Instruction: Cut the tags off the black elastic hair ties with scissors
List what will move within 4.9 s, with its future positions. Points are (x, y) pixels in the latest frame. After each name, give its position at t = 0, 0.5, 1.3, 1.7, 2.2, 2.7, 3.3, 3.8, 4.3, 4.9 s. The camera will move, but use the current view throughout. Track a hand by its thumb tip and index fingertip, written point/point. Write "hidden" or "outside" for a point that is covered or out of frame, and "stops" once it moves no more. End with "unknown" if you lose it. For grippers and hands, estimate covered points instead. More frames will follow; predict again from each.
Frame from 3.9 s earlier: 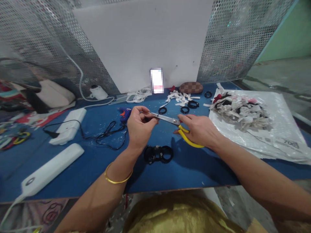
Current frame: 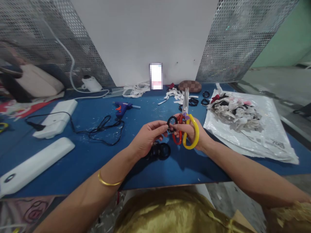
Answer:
yellow and red handled scissors: (185, 119) (184, 116) (179, 124) (177, 124) (175, 124) (175, 125) (174, 126) (174, 126) (176, 123) (181, 120)
black elastic hair tie: (172, 122) (172, 136) (167, 130) (156, 121) (150, 120) (153, 120) (157, 122) (157, 122) (156, 120) (167, 134)
left hand: (170, 127)/(171, 127) (172, 128)/(171, 136) (170, 132)/(165, 135) (157, 120)/(158, 123) (156, 121)/(156, 119) (158, 121)/(158, 121) (157, 121)/(157, 120) (157, 121)/(157, 120) (156, 118)/(158, 118) (169, 125)/(172, 135)
right hand: (173, 126)/(174, 118) (172, 128)/(175, 115) (170, 134)/(171, 122) (173, 131)/(174, 115) (173, 131)/(174, 115) (173, 131)/(175, 115) (172, 132)/(173, 117) (170, 134)/(172, 119) (172, 129)/(174, 120) (172, 133)/(171, 119)

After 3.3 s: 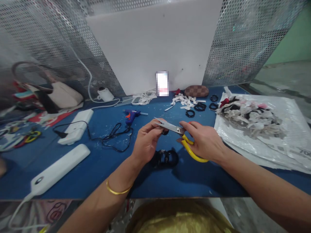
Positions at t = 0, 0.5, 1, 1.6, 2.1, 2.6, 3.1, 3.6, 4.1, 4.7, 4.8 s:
yellow and red handled scissors: (182, 133) (182, 133) (184, 130) (188, 127) (192, 123) (182, 132) stops
black elastic hair tie: (164, 131) (164, 131) (163, 128) (174, 142) (179, 136) (164, 131) (163, 129) (163, 130) (164, 131) stops
left hand: (164, 129)/(164, 128) (164, 129)/(164, 128) (163, 126)/(164, 126) (176, 133)/(180, 143) (177, 137)/(180, 141) (165, 126)/(167, 127) (162, 126)/(164, 127) (163, 127)/(164, 129) (164, 128)/(165, 130) stops

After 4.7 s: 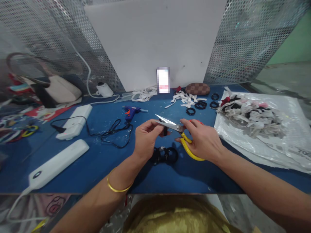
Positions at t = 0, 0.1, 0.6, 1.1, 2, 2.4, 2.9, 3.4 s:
yellow and red handled scissors: (181, 130) (181, 130) (181, 132) (181, 132) (181, 135) (183, 132) (192, 120) (201, 115)
black elastic hair tie: (164, 129) (165, 130) (163, 130) (160, 127) (159, 124) (163, 125) (183, 129) hidden
left hand: (165, 126)/(165, 127) (165, 126)/(165, 128) (163, 127)/(162, 128) (162, 127)/(160, 127) (159, 125)/(158, 125) (163, 127)/(163, 127) (164, 125)/(166, 122) (145, 114)/(145, 115)
right hand: (180, 139)/(181, 122) (179, 139)/(181, 122) (178, 141)/(179, 125) (177, 142)/(178, 127) (176, 143)/(180, 141) (177, 139)/(183, 138) (185, 129)/(185, 120) (189, 119)/(193, 111)

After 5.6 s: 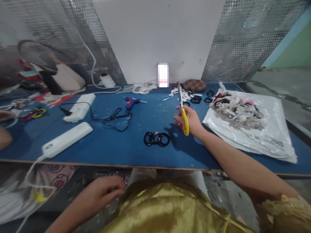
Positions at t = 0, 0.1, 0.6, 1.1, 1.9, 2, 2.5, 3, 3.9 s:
black elastic hair tie: (164, 139) (164, 139) (173, 127) (175, 128) (172, 127) (172, 128) (174, 124) (172, 123) (168, 122)
right hand: (174, 118)/(176, 110) (174, 118)/(177, 110) (172, 119)/(174, 111) (170, 118)/(173, 109) (169, 122)/(171, 112) (170, 122)/(171, 112) (171, 118)/(175, 108) (168, 118)/(174, 109) (166, 119)/(172, 110)

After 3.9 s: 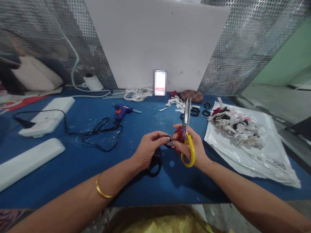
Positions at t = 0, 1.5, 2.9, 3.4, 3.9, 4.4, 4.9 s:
yellow and red handled scissors: (186, 133) (176, 137) (178, 136) (178, 136) (178, 136) (180, 134) (185, 129)
black elastic hair tie: (169, 142) (160, 131) (159, 132) (159, 130) (159, 130) (167, 145) (170, 137)
left hand: (171, 138)/(170, 138) (160, 129)/(158, 128) (158, 127)/(158, 125) (158, 127)/(157, 126) (159, 128)/(159, 128) (170, 137)/(169, 140) (169, 136)/(170, 137)

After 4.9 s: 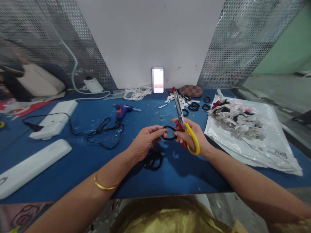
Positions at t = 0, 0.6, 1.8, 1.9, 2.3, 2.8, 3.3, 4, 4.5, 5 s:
yellow and red handled scissors: (183, 123) (179, 128) (175, 129) (176, 129) (175, 131) (175, 132) (178, 128) (215, 110) (186, 122) (189, 118)
black elastic hair tie: (169, 133) (167, 134) (153, 125) (153, 125) (153, 127) (154, 128) (153, 125) hidden hidden hidden
left hand: (168, 131)/(168, 132) (164, 128)/(163, 131) (153, 121)/(150, 119) (154, 121)/(151, 120) (157, 126)/(154, 124) (156, 126)/(152, 126) (155, 122)/(152, 123) (162, 126)/(162, 123) (163, 118)/(161, 118) (169, 114)/(168, 114)
right hand: (173, 134)/(174, 122) (170, 139)/(169, 129) (174, 136)/(175, 121) (175, 135)/(175, 121) (172, 139)/(174, 123) (171, 140)/(174, 125) (171, 135)/(173, 125) (197, 109)/(204, 104) (175, 130)/(178, 121) (178, 126)/(181, 117)

